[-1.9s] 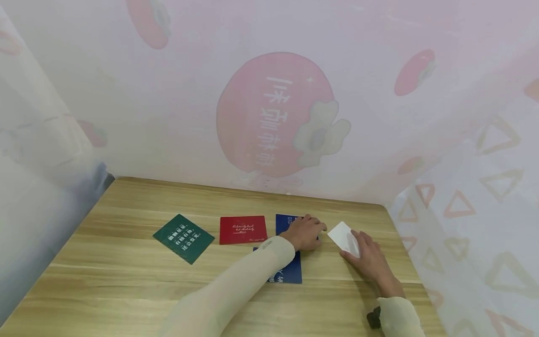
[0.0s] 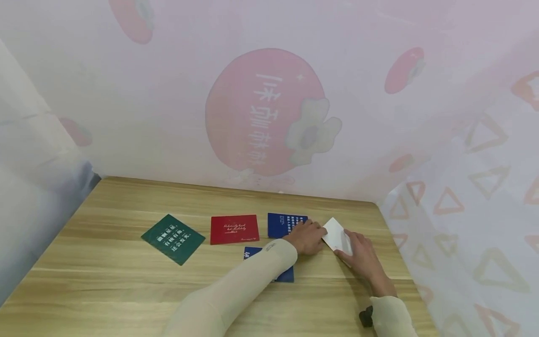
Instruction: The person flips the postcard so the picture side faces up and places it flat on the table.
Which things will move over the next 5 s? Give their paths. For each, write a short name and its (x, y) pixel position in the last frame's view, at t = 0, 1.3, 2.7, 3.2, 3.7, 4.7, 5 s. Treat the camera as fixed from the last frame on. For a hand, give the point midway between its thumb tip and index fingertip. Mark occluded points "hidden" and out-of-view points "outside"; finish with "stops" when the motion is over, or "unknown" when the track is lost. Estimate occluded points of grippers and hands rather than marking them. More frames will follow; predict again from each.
right hand: (330, 239) (328, 246) (333, 244) (336, 243) (338, 241) (341, 239) (343, 238)

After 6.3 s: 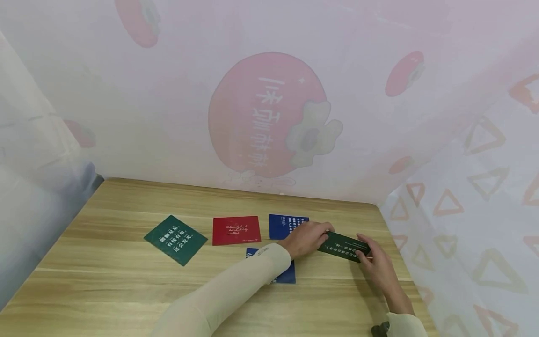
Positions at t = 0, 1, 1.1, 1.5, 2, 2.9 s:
dark green postcard with white back: (344, 247) (343, 248) (343, 248) (342, 250) (340, 253) (338, 258)
left hand: (321, 233) (319, 236) (318, 236) (316, 235) (315, 238) (311, 245)
right hand: (345, 241) (346, 242) (346, 242) (346, 245) (344, 248) (339, 255)

